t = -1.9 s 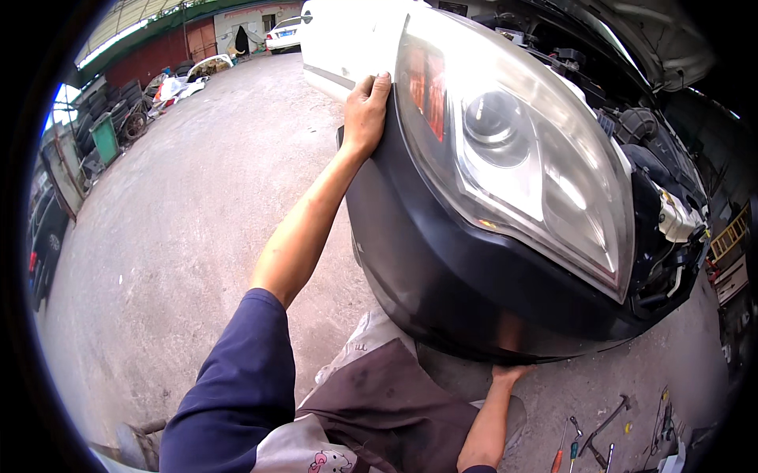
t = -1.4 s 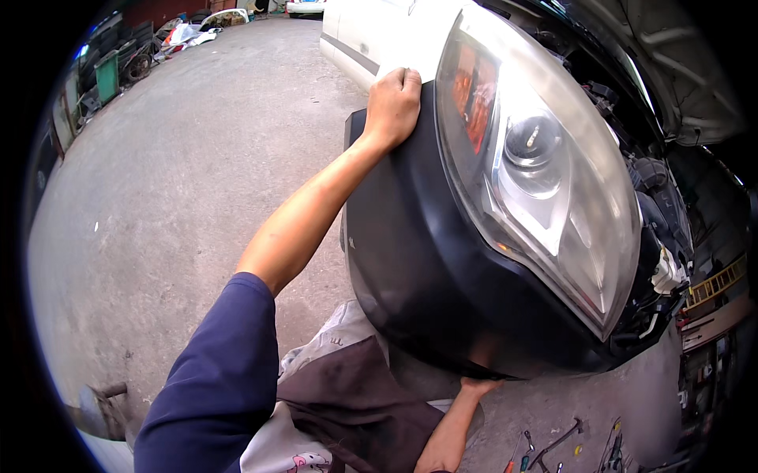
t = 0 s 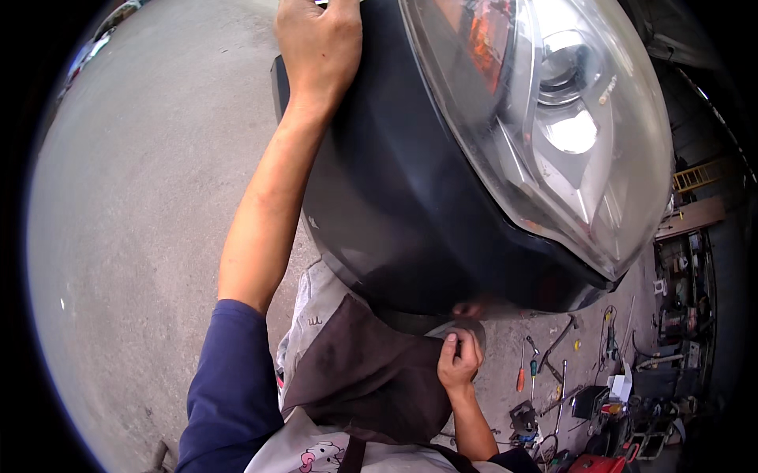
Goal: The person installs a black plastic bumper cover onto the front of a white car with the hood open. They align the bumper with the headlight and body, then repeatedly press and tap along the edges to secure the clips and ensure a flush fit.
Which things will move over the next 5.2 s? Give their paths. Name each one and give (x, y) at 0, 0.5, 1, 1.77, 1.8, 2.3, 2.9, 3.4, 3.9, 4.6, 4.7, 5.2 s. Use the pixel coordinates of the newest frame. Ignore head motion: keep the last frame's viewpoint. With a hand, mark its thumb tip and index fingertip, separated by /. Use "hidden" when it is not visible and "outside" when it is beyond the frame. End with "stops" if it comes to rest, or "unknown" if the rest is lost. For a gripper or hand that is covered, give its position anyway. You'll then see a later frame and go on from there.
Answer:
black plastic bumper cover: (432, 231) (500, 249) (511, 251) (453, 263) (444, 256) (420, 162) (446, 225) (450, 209) (437, 184) (455, 218) (454, 207) (475, 214)
left hand: outside outside outside (274, 19)/(269, 24) (282, 23)/(276, 28) (282, 56)/(296, 72) (292, 79)/(307, 85) (296, 79)/(310, 97) (290, 72)/(317, 93) (268, 113)/(285, 131) (261, 122)/(268, 132) (293, 103)/(308, 122)
right hand: (451, 334)/(452, 331) (288, 252)/(326, 248) (329, 224)/(366, 231) (516, 299)/(515, 304) (524, 294)/(519, 300) (349, 144)/(360, 157) (292, 99)/(306, 112) (290, 92)/(306, 109) (266, 84)/(279, 96) (214, 87)/(222, 92) (221, 89)/(228, 89) (229, 98)/(235, 95)

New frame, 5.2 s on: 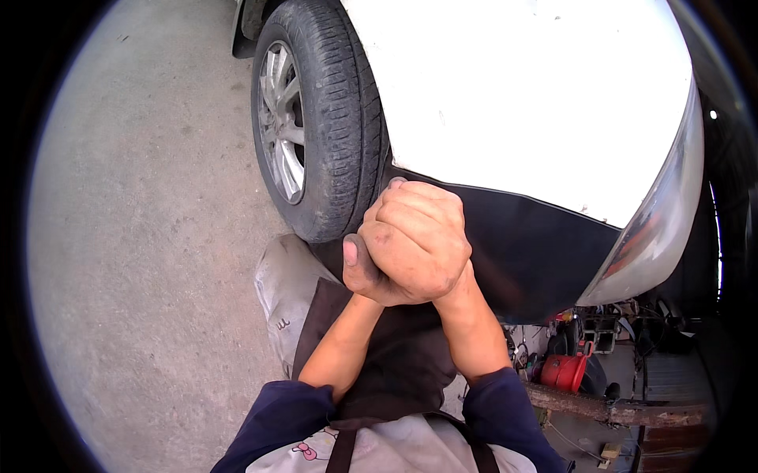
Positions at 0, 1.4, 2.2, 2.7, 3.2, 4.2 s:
black plastic bumper cover: (521, 254) (509, 255) (477, 251) (523, 296) (555, 301) (493, 255)
left hand: (388, 189)/(408, 211) (364, 146)/(389, 147) (359, 138)/(390, 151) (550, 187)/(499, 97) (587, 283)/(589, 231) (592, 290)/(567, 275)
right hand: (350, 233)/(379, 239) (486, 251)/(504, 276) (429, 261)/(448, 273) (543, 326)/(528, 325) (570, 278)/(564, 272) (451, 254)/(449, 245)

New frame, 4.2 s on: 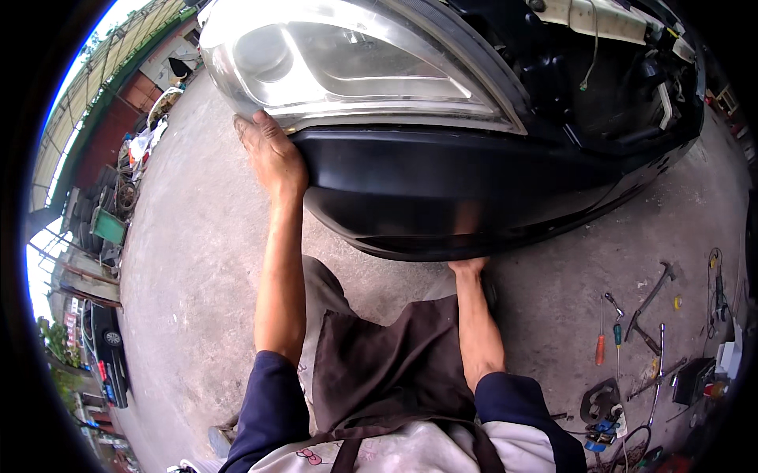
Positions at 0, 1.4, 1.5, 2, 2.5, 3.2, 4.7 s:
black plastic bumper cover: (462, 195) (464, 180) (464, 180) (450, 178) (432, 181) (433, 182) (500, 143)
left hand: (257, 114)/(237, 118) (279, 130)/(247, 118) (283, 147)/(254, 127) (308, 210)/(308, 202) (390, 221)/(385, 208) (407, 229)/(400, 208) (414, 229)/(403, 211)
right hand: (486, 231)/(476, 216) (500, 229)/(491, 223) (499, 230)/(489, 222) (517, 258)/(512, 251) (474, 32)/(473, 24) (482, 42)/(483, 37) (284, 270)/(304, 259)

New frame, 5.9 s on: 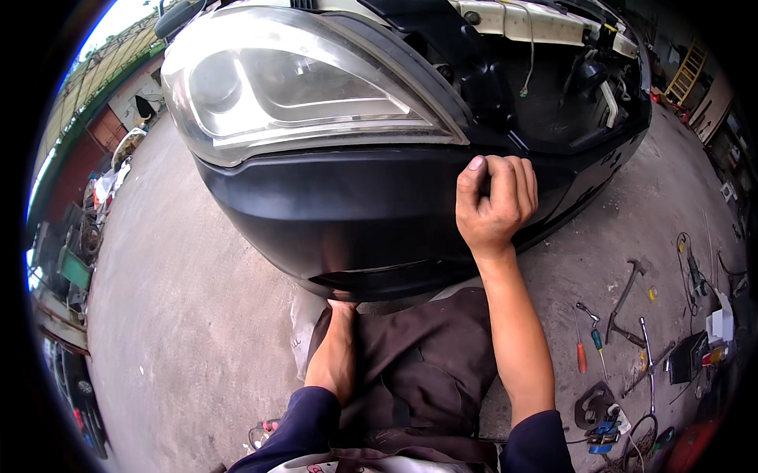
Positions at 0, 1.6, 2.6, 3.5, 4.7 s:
black plastic bumper cover: (403, 207) (387, 198) (405, 200) stops
right hand: (474, 157)/(480, 168) (475, 123)/(479, 148) (480, 55)/(498, 101) (497, 55)/(511, 88) (519, 60)/(536, 94)

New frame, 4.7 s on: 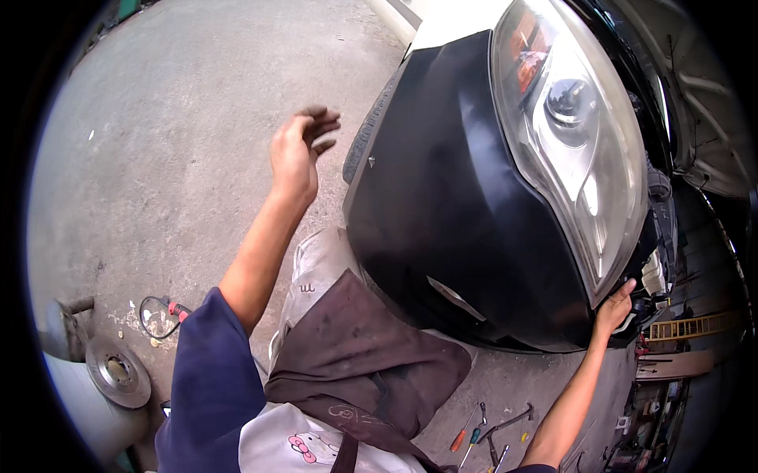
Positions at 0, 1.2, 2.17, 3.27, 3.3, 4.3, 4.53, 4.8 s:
black plastic bumper cover: (486, 260) (495, 254) (543, 307) (550, 308) (551, 315) (567, 331) (564, 329) (560, 329)
left hand: (313, 121)/(330, 113) (453, 5)/(455, 1) (571, 250)/(578, 200) (566, 226)/(582, 189) (568, 230)/(583, 195) (570, 236)/(584, 202) (571, 235)/(583, 199) (574, 233)/(581, 193)
right hand: (632, 281)/(612, 291) (629, 272)/(608, 279) (630, 271)/(612, 283) (521, 385)/(519, 367) (517, 402)/(520, 383) (601, 319)/(600, 321) (603, 311)/(599, 315) (605, 308)/(597, 315)

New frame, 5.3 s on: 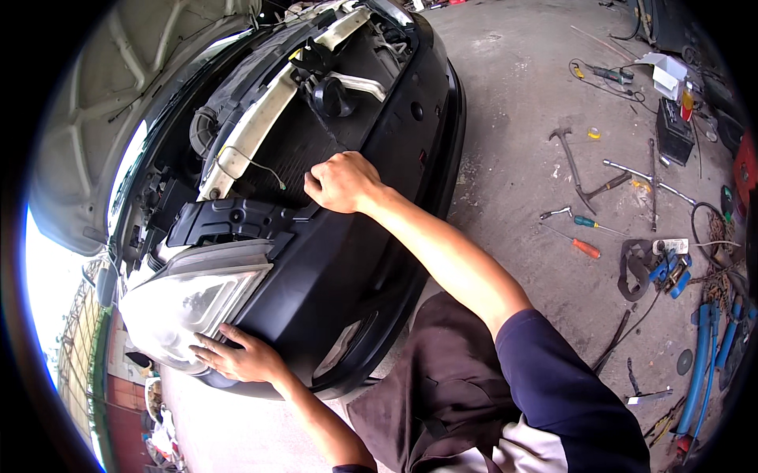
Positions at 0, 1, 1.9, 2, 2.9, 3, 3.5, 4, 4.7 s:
black plastic bumper cover: (332, 272) (341, 264) (328, 285) (328, 285) (332, 286) (328, 289) (305, 309) stops
left hand: (220, 325)/(193, 337) (229, 273)/(184, 265) (238, 266)/(188, 260) (235, 264)/(190, 258) (222, 265)/(198, 257) (224, 265)/(199, 257) (206, 234)/(174, 229) (209, 225)/(188, 215) (207, 217)/(189, 202)
right hand: (309, 180)/(326, 186) (438, 227)/(439, 225) (400, 272)/(400, 266) (394, 272)/(394, 265) (269, 210)/(278, 183) (268, 205)/(278, 188) (267, 202)/(279, 191) (263, 206)/(279, 195) (449, 224)/(446, 224)

